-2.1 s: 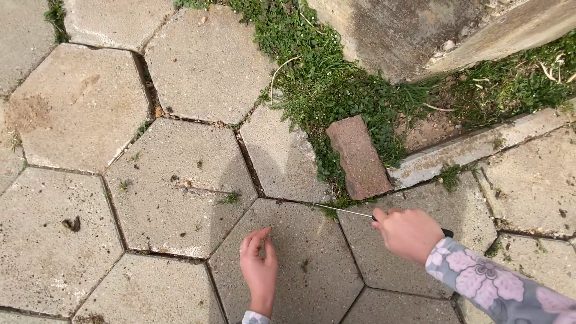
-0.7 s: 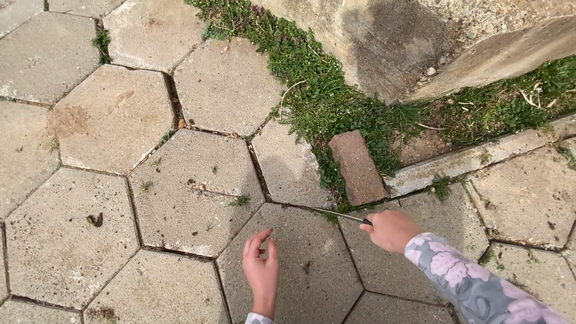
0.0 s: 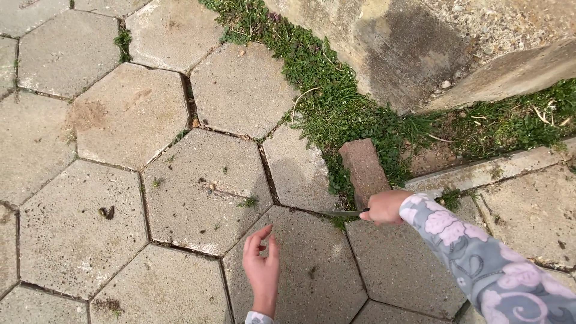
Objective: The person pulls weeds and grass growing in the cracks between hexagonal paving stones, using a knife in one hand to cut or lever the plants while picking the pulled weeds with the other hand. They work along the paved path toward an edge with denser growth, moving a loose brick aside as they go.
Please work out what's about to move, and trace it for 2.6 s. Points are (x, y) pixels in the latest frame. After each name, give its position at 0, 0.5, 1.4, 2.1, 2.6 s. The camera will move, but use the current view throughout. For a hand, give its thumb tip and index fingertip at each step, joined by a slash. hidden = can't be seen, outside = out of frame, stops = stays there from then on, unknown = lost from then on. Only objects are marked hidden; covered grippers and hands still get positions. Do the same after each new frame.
long knife with black handle: (357, 213) (357, 216) (370, 261) (363, 271) (354, 284)
left hand: (273, 239)/(272, 226) (268, 239)/(265, 229) (312, 227)/(306, 216) (325, 208)/(320, 212) (288, 201)/(284, 200)
right hand: (359, 217)/(383, 227) (359, 219)/(381, 229) (375, 277)/(382, 282) (370, 290)/(377, 289) (360, 311)/(360, 310)

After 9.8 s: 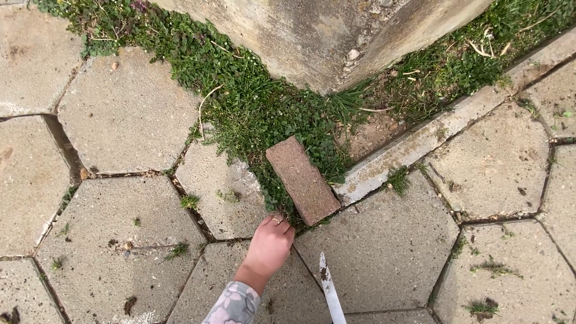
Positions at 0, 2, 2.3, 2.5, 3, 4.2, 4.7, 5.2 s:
long knife with black handle: hidden hidden hidden hidden (351, 285) (294, 290) (334, 272) (286, 290)
left hand: (286, 237)/(292, 242) (318, 231)/(319, 234) (317, 232)/(319, 233) (309, 234)/(308, 235) (249, 257)/(237, 244) (207, 278)/(205, 269) (231, 276)/(230, 267) (245, 277)/(246, 266)

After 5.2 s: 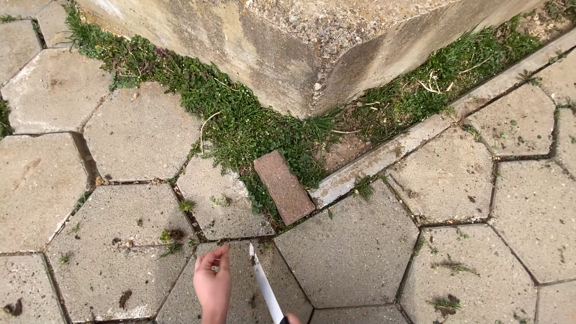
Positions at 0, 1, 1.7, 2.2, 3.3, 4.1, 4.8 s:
long knife with black handle: (267, 292) (321, 257) (344, 255) (398, 266) (394, 235) (377, 215) (361, 245)
dark green grass tuft: (364, 187) (364, 187) (364, 187) (364, 187) (364, 187) (373, 175) hidden
left hand: (227, 260)/(228, 250) (239, 249)/(239, 241) (292, 226)/(292, 220) (319, 214)/(332, 211) (350, 182)/(345, 166) (324, 162)/(313, 145) (328, 170)/(319, 155)
right hand: (277, 321)/(280, 313) (311, 263)/(311, 270) (346, 269)/(334, 269) (370, 284)/(370, 277) (387, 243)/(388, 250) (380, 210)/(372, 212) (360, 259)/(354, 264)

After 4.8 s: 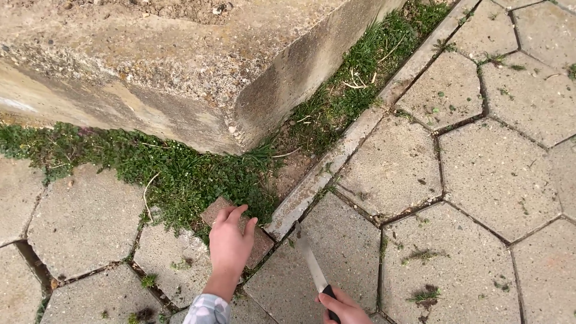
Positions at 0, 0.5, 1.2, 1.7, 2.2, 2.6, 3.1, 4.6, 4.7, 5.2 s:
long knife with black handle: (319, 276) (338, 256) (363, 196) (347, 218) (292, 258) (324, 253) (341, 257) (316, 281) (310, 280) outside
left hand: (255, 220)/(245, 205) (259, 215)/(249, 201) (268, 220)/(259, 207) (255, 225)/(246, 212) (243, 232)/(234, 217) (245, 232)/(233, 215) (242, 227)/(231, 212) (166, 319)/(181, 303) outside/(157, 323) outside
right hand: (320, 292)/(316, 298) (337, 267)/(335, 269) (360, 192)/(375, 205) (341, 216)/(352, 229) (292, 251)/(287, 259) (320, 245)/(319, 260) (329, 273)/(332, 285) (317, 299)/(320, 311) (313, 306)/(316, 316) outside

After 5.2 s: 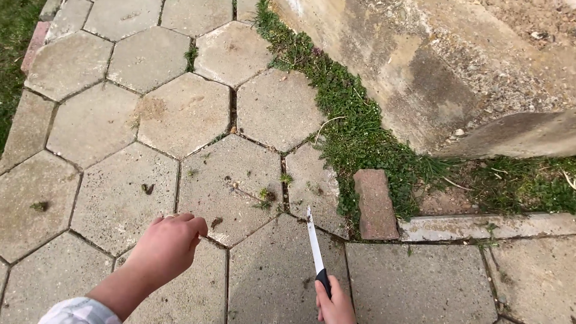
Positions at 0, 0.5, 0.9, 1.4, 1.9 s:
long knife with black handle: (318, 259) (228, 290) (229, 252) (218, 254) (165, 256)
left hand: (192, 238)/(204, 237) (131, 296)/(135, 296) outside outside outside
right hand: (318, 284)/(318, 291) (244, 295)/(245, 285) (237, 265)/(244, 257) (225, 272)/(236, 261) (172, 272)/(188, 258)

